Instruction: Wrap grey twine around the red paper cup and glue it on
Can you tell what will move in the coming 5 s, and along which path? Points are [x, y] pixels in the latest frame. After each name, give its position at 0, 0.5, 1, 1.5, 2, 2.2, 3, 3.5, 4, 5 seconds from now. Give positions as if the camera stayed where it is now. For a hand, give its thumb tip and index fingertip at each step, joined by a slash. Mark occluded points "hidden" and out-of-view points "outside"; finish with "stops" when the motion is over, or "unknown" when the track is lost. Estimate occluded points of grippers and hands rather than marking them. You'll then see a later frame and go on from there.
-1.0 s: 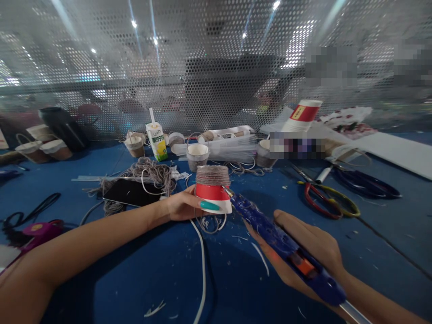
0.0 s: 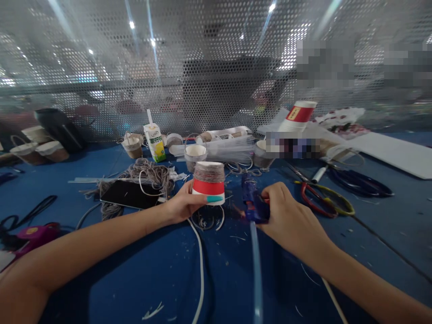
red paper cup wrapped with grey twine: [209, 184] [214, 185] [224, 195] [226, 197] [228, 202] [224, 206] [213, 187] [215, 188] [216, 190] [219, 195]
blue hot glue gun: [254, 202] [250, 215] stops
left hand: [215, 199]/[217, 182] [222, 203]/[220, 184] [233, 217]/[227, 189] [227, 210]/[230, 190] [207, 200]/[229, 199] [211, 218]/[232, 203] [221, 204]/[225, 184] [219, 206]/[225, 183] [220, 209]/[227, 186] [220, 214]/[230, 191]
right hand: [255, 205]/[265, 200] [250, 224]/[261, 179] [236, 211]/[253, 176] [238, 211]/[248, 182] [243, 219]/[257, 179] [242, 221]/[244, 185] [261, 225]/[261, 224] [263, 215]/[264, 215] [264, 214]/[264, 215] [256, 224]/[255, 222]

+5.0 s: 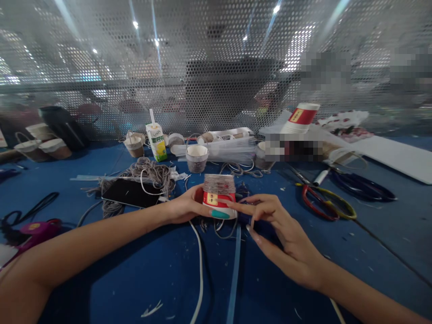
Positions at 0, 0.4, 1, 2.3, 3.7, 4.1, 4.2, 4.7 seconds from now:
right hand: [257, 225]/[255, 223] [260, 219]/[260, 220] [262, 220]/[259, 220] [266, 219]/[268, 220] [257, 229]/[245, 224] [255, 230]/[246, 221] [256, 230]/[245, 221] [255, 230]/[248, 228]

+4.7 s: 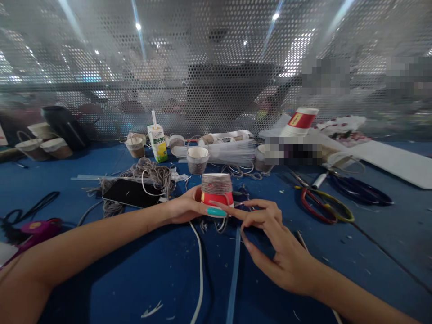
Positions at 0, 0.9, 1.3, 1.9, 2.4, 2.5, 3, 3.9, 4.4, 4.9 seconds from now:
red paper cup wrapped with grey twine: [217, 193] [215, 195] [215, 196] [215, 194] [216, 203] [216, 203] [217, 204] [221, 197] [218, 197] [218, 203]
left hand: [218, 211]/[230, 193] [210, 212]/[230, 195] [209, 211]/[229, 195] [210, 208]/[230, 196] [209, 218]/[232, 199] [209, 218]/[232, 200] [215, 220]/[232, 202] [217, 211]/[230, 189] [211, 212]/[232, 192] [208, 215]/[232, 197]
right hand: [255, 232]/[247, 229] [257, 227]/[258, 227] [268, 214]/[271, 220] [265, 229]/[266, 226] [262, 232]/[260, 231] [262, 231]/[261, 230] [259, 231]/[256, 233] [257, 230]/[249, 236] [257, 234]/[249, 235] [261, 235]/[261, 237]

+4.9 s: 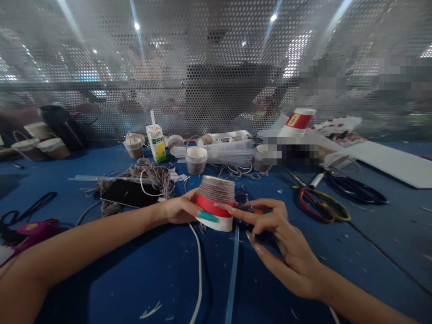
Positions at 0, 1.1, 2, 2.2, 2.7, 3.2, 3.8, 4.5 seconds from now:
red paper cup wrapped with grey twine: [217, 202] [218, 201] [218, 199] [218, 199] [220, 201] [218, 204] [218, 203] [214, 188]
left hand: [206, 215]/[231, 197] [219, 220]/[229, 195] [232, 224]/[216, 185] [232, 225]/[215, 184] [223, 221]/[220, 186] [221, 232]/[222, 185] [215, 217]/[226, 188] [210, 196]/[222, 189]
right hand: [259, 235]/[259, 236] [258, 239]/[249, 239] [250, 236]/[240, 232] [247, 241]/[237, 236] [245, 231]/[260, 208] [236, 230]/[250, 200] [242, 226]/[249, 201] [244, 223]/[252, 205]

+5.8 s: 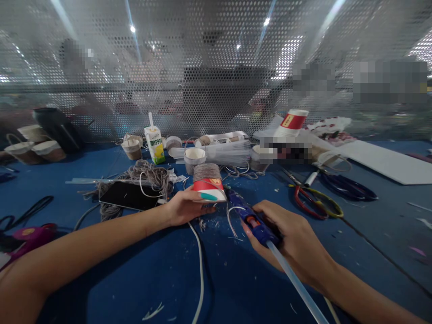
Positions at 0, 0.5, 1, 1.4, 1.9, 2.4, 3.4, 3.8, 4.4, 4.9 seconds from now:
red paper cup wrapped with grey twine: [208, 183] [207, 182] [208, 184] [210, 188] [210, 187] [210, 187] [214, 193] stops
blue hot glue gun: [254, 221] [275, 221] [280, 228] [277, 217] [287, 222] [288, 223] [273, 231] [266, 234] [264, 236] [265, 238]
left hand: [205, 197]/[215, 187] [204, 194]/[214, 188] [211, 197]/[215, 186] [216, 204]/[219, 188] [216, 202]/[220, 188] [216, 202]/[220, 188] [219, 211]/[224, 190] [218, 211]/[223, 189] [220, 215]/[224, 191] [219, 216]/[224, 191]
right hand: [254, 224]/[254, 221] [266, 219]/[271, 225] [273, 226]/[265, 221] [267, 219]/[261, 215] [268, 219]/[264, 218] [272, 223]/[262, 222] [256, 223]/[258, 223] [258, 230]/[259, 229] [258, 228]/[266, 235] [258, 229]/[268, 236]

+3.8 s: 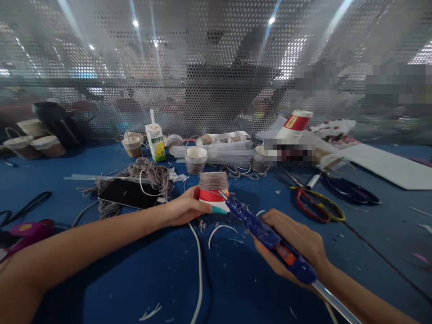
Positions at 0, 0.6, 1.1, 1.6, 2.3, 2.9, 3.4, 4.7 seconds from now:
red paper cup wrapped with grey twine: [214, 193] [214, 193] [215, 193] [214, 191] [210, 191] [209, 191] [209, 182] [216, 188]
blue hot glue gun: [267, 236] [265, 238] [266, 241] [269, 239] [274, 236] [273, 232] [254, 203] [247, 213]
left hand: [218, 211]/[224, 189] [220, 216]/[225, 191] [220, 216]/[225, 192] [212, 213]/[223, 191] [202, 208]/[224, 191] [198, 206]/[221, 189] [204, 200]/[214, 185] [215, 207]/[222, 189]
right hand: [259, 232]/[260, 231] [259, 230]/[267, 237] [259, 231]/[269, 239] [263, 227]/[272, 238] [265, 226]/[280, 241] [267, 222]/[278, 236] [243, 216]/[265, 207] [240, 249]/[225, 249]

